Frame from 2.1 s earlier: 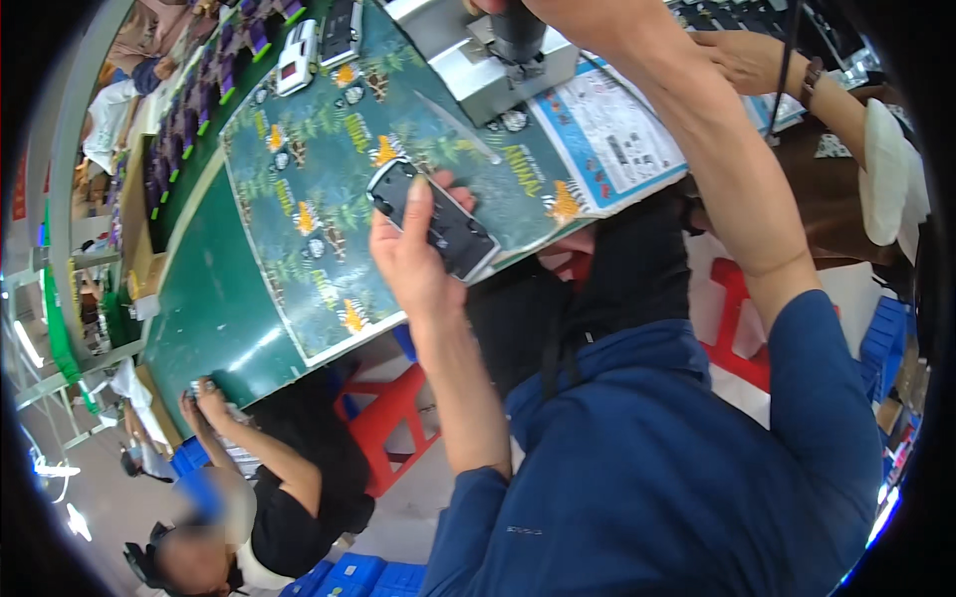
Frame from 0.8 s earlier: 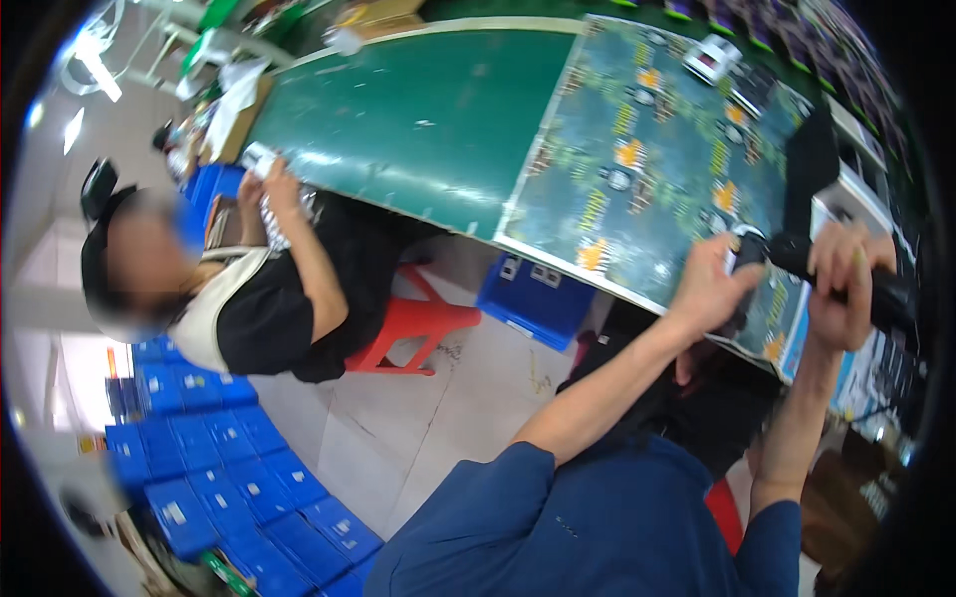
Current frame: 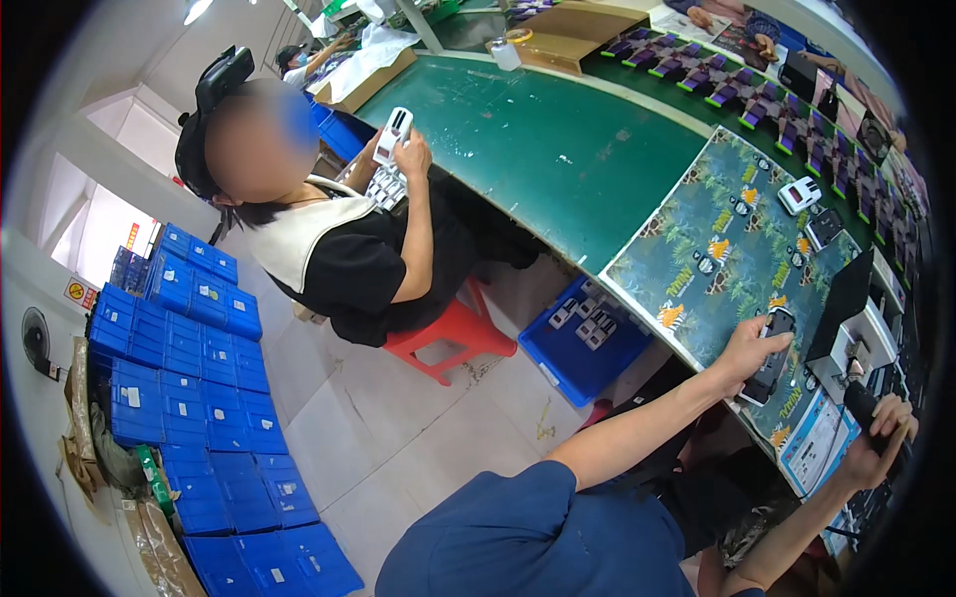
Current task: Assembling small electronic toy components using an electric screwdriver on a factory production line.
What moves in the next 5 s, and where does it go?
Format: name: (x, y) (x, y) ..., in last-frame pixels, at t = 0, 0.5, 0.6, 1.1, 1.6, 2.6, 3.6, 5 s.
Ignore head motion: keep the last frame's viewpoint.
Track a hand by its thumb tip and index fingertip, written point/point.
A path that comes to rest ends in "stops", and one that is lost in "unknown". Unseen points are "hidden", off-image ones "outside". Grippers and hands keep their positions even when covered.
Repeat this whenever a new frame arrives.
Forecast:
black electric screwdriver: (878, 422) (882, 430) (881, 430) (873, 437) (884, 449) hidden (897, 397) (837, 424)
white toy car with black chassis: (766, 357) (764, 348) (764, 350) (767, 350) (782, 354) (804, 357) (776, 348) (800, 348)
left hand: (789, 338)/(787, 336) (777, 352)/(780, 326) (776, 352)/(780, 326) (778, 349)/(778, 322) (777, 367)/(780, 337) (762, 357)/(769, 325) (781, 368)/(786, 333) (771, 349)/(772, 325)

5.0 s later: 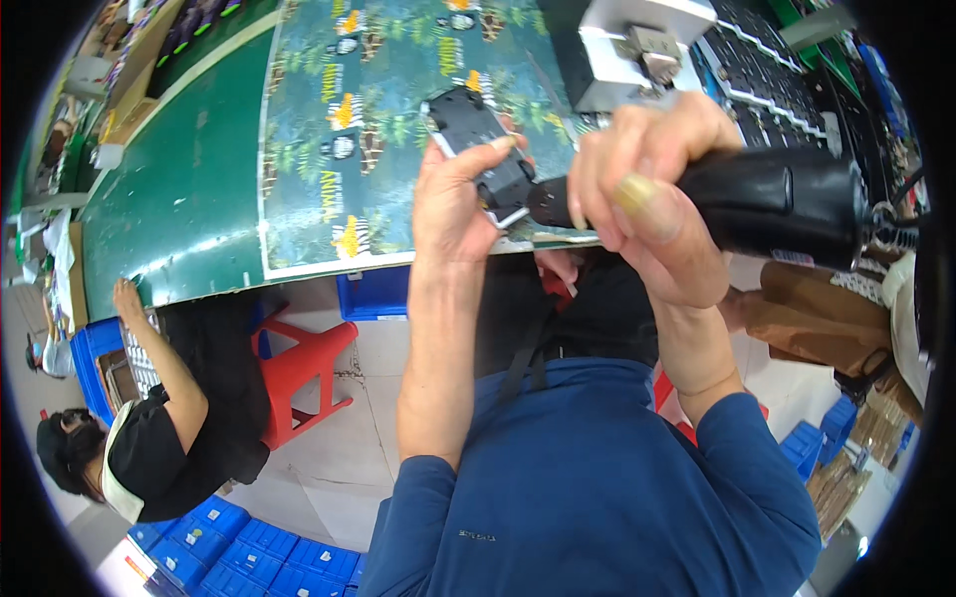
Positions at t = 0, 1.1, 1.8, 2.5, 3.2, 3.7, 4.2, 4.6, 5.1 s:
black electric screwdriver: (710, 201) (757, 186) (791, 234) (851, 319) (796, 224) (758, 197) (746, 199) (741, 183) (744, 206)
white toy car with black chassis: (481, 155) (253, 166) (89, 280) hidden hidden hidden hidden hidden hidden
white toy car with black chassis: hidden hidden hidden (713, 131) (578, 202) (630, 223) (671, 263) (667, 261) (662, 245)
left hand: (507, 143)/(486, 115) (376, 154)/(340, 90) (256, 210)/(219, 207) (742, 140)/(694, 109) (582, 163)/(588, 159) (648, 214)/(642, 173) (673, 242)/(672, 209) (664, 242)/(662, 216) (673, 242)/(662, 199)
right hand: (621, 198)/(653, 180) (789, 180)/(765, 163) (804, 240)/(790, 213) (844, 327)/(845, 313) (779, 208)/(775, 202) (687, 201)/(683, 160) (710, 224)/(703, 193) (724, 225)/(710, 195) (703, 231)/(711, 208)

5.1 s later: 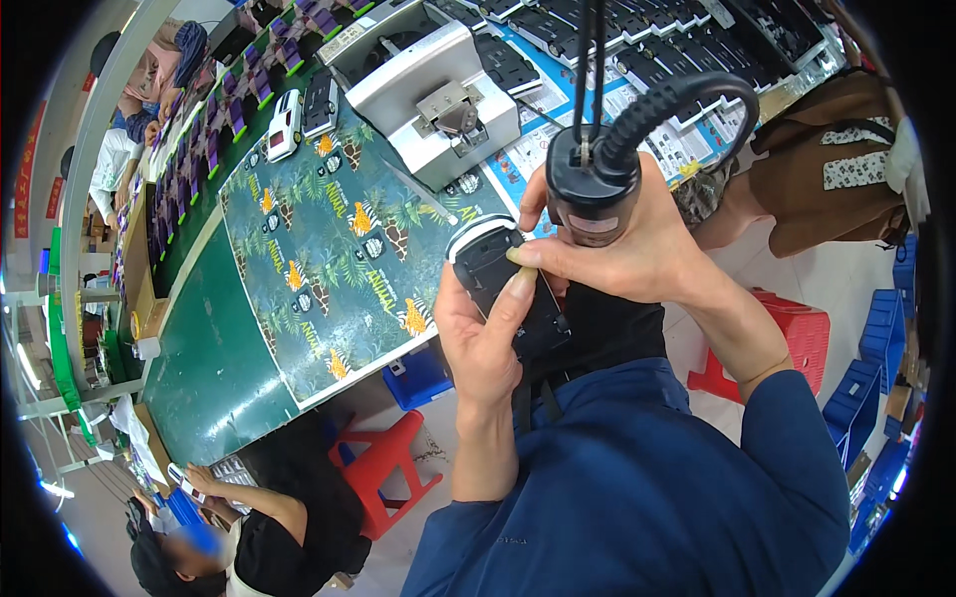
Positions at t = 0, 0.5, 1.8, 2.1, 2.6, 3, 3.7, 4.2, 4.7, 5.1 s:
black electric screwdriver: (593, 187) (578, 197) (605, 133) (607, 141) stops
white toy car with black chassis: (509, 287) (490, 264) (460, 281) (450, 299) (494, 378) (516, 393) (532, 394) stops
left hand: (525, 274)/(508, 236) (523, 265)/(491, 233) (433, 253)/(447, 236) (418, 275)/(434, 261) (501, 360)/(494, 334) (519, 377)/(518, 355) (558, 405)/(543, 371) (544, 398)/(542, 371) (548, 393)/(543, 373) (553, 392)/(547, 375)
right hand: (533, 255)/(539, 223) (485, 282)/(503, 196) (506, 184)/(485, 150) (591, 144)/(649, 59) (500, 347)/(479, 336) (523, 365)/(506, 354) (553, 394)/(543, 383) (560, 412)/(557, 399) (546, 418)/(536, 401) (553, 419)/(548, 397)

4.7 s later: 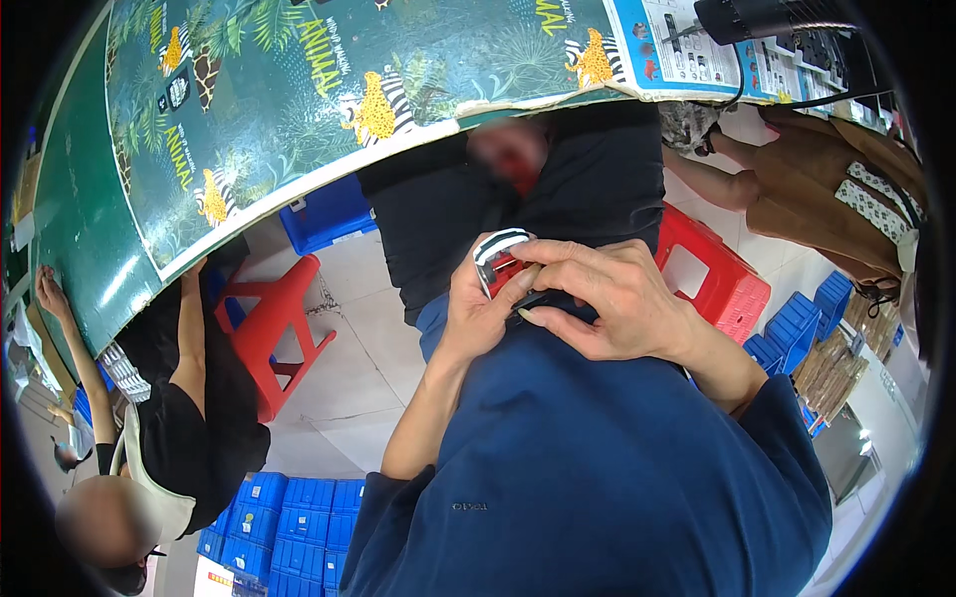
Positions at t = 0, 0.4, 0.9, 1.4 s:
left hand: (532, 274)/(527, 243) (533, 271)/(526, 246) (525, 269)/(521, 239) (516, 261)/(517, 233)
right hand: (540, 315)/(538, 290) (538, 313)/(539, 281) (532, 305)/(531, 278) (530, 283)/(519, 261)

